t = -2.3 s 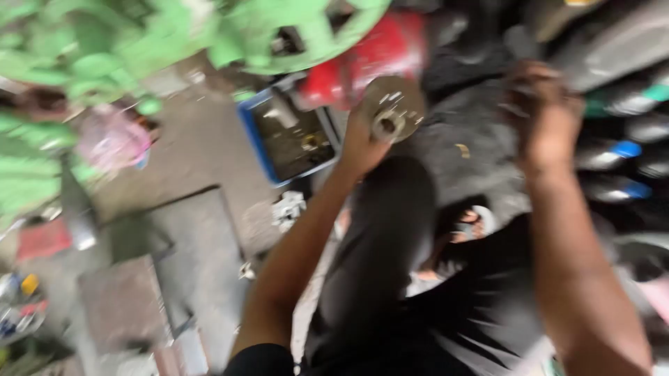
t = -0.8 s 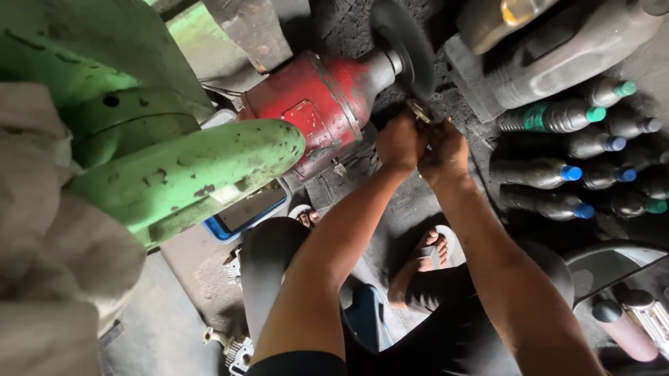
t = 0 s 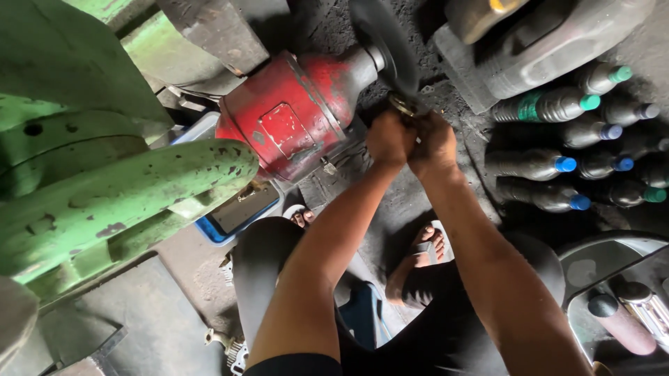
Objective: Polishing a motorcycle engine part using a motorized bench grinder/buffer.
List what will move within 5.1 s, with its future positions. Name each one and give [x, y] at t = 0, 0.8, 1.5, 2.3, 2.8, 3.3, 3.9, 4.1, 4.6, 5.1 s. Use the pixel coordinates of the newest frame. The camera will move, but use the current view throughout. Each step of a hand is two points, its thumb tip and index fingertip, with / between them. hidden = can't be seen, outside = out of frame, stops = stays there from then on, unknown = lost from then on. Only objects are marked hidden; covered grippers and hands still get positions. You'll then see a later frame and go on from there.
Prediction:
metal crankshaft half (disc with shaft): [406, 107] [419, 117] [399, 99] [409, 105] [406, 117] [412, 115] [409, 109] [409, 108] stops
left hand: [411, 126]/[402, 121] [431, 127]/[421, 112] [403, 118]/[398, 111] [427, 118]/[427, 106] [421, 131]/[414, 113] [409, 125]/[405, 112] [411, 121]/[406, 115] [410, 120]/[409, 111] [407, 120]/[410, 114] [414, 119]/[418, 108]
right hand: [432, 110]/[416, 108] [457, 118]/[434, 105] [427, 104]/[410, 100] [432, 110]/[431, 110] [445, 108]/[430, 113] [436, 115]/[425, 119] [437, 116]/[427, 118] [436, 115]/[428, 115] [425, 121]/[421, 116] [426, 121]/[421, 115]

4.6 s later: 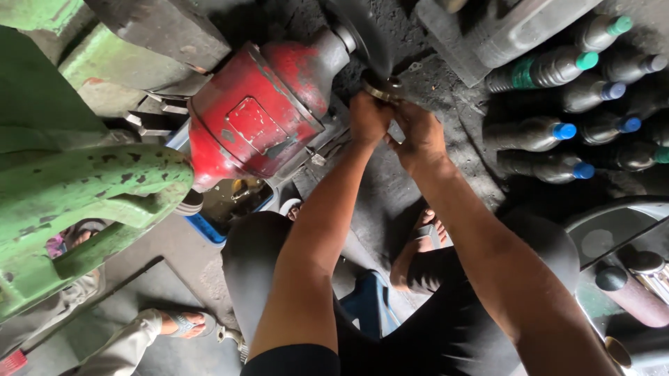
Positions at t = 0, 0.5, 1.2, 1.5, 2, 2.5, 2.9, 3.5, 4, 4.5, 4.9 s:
metal crankshaft half (disc with shaft): [383, 88] [386, 88] [400, 100] [403, 102] [388, 96] [384, 89] [391, 87] [398, 86] [400, 84] [407, 86] [406, 78]
left hand: [390, 105]/[392, 98] [397, 103]/[399, 92] [412, 113]/[405, 96] [416, 122]/[403, 99] [399, 108]/[394, 102] [392, 101]/[390, 98] [397, 106]/[398, 102] [408, 103]/[410, 92] [411, 97]/[415, 86] [420, 93]/[416, 94] [427, 85]/[429, 82]
right hand: [406, 105]/[402, 100] [405, 105]/[400, 100] [436, 106]/[429, 109] [427, 89]/[416, 102] [414, 87]/[400, 92] [412, 89]/[406, 90] [411, 90]/[404, 94] [412, 87]/[407, 95] [411, 88]/[410, 90] [418, 90]/[418, 92] [412, 88]/[410, 85]

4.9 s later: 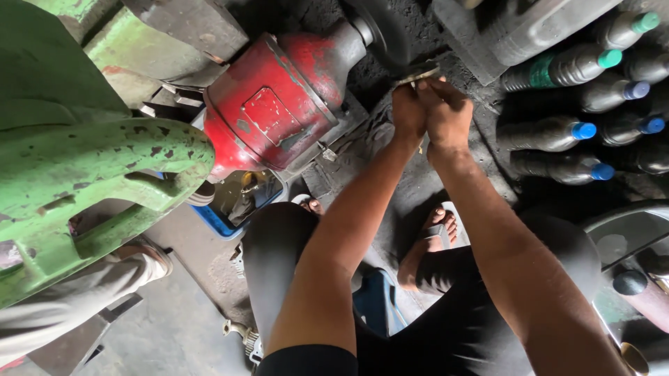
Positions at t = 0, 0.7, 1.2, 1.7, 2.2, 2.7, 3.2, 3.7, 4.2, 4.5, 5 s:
metal crankshaft half (disc with shaft): [416, 75] [405, 86] [408, 78] [403, 86] [411, 86] [421, 87] [415, 90] [414, 86] [407, 79] [407, 78] [413, 77]
left hand: [437, 83]/[439, 79] [418, 94]/[417, 94] [423, 86]/[420, 88] [415, 93]/[412, 87] [421, 103]/[426, 92] [410, 109]/[417, 83] [407, 111]/[403, 104] [409, 111]/[402, 107] [405, 104]/[404, 103] [412, 97]/[402, 97] [415, 97]/[406, 96]
right hand: [422, 85]/[421, 82] [426, 77]/[417, 84] [431, 76]/[426, 83] [428, 79]/[421, 84] [441, 80]/[432, 86] [443, 89]/[433, 87] [442, 92]/[432, 99] [413, 114]/[428, 102] [414, 84]/[426, 82] [409, 76]/[424, 71] [420, 93]/[435, 86]

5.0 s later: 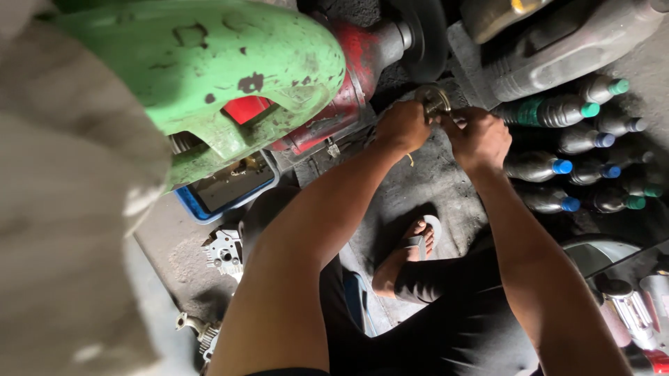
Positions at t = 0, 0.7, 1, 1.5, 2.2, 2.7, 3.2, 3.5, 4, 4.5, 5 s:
right hand: [440, 119]/[452, 116] [441, 102]/[454, 98] [440, 103]/[454, 100] [437, 125]/[448, 118] [438, 125]/[449, 118] [442, 126]/[453, 118] [444, 102]/[457, 97] [449, 116]/[459, 105] [443, 129]/[456, 119] [448, 117]/[459, 106] [444, 125]/[456, 122]

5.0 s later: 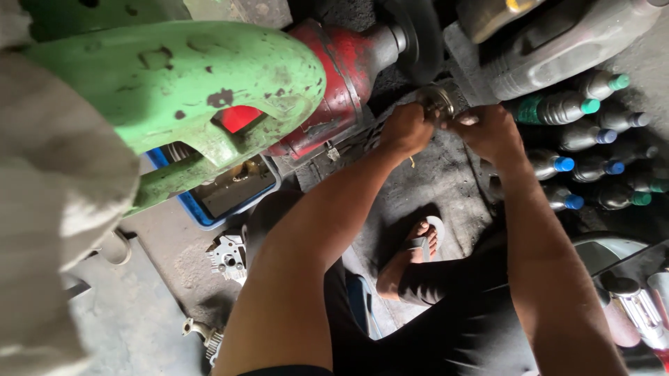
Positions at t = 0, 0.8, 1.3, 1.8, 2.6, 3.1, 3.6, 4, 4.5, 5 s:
right hand: [442, 122]/[455, 118] [447, 107]/[459, 99] [446, 122]/[459, 111] [448, 126]/[455, 113] [443, 129]/[457, 122] [457, 108]/[469, 98] [449, 129]/[465, 117] [450, 114]/[466, 109] [451, 129]/[462, 120] [453, 97]/[460, 89]

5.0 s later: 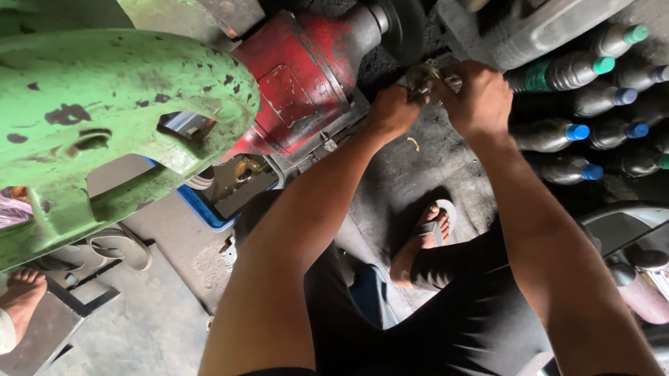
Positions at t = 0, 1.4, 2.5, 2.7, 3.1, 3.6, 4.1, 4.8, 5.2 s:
metal crankshaft half (disc with shaft): [423, 80] [448, 70] [432, 88] [436, 81] [440, 73] [430, 76] [421, 80] [430, 87] [443, 86]
left hand: [428, 97]/[413, 106] [411, 93]/[417, 84] [427, 103]/[427, 95] [438, 102]/[435, 82] [438, 93]/[435, 85] [424, 96]/[425, 88] [416, 100]/[418, 90] [427, 103]/[429, 98] [434, 101]/[439, 91]
right hand: [435, 81]/[443, 71] [464, 62]/[450, 62] [442, 93]/[438, 77] [442, 93]/[446, 76] [438, 89]/[438, 70] [424, 90]/[426, 71] [421, 92]/[423, 72] [437, 95]/[435, 76] [449, 98]/[452, 80]

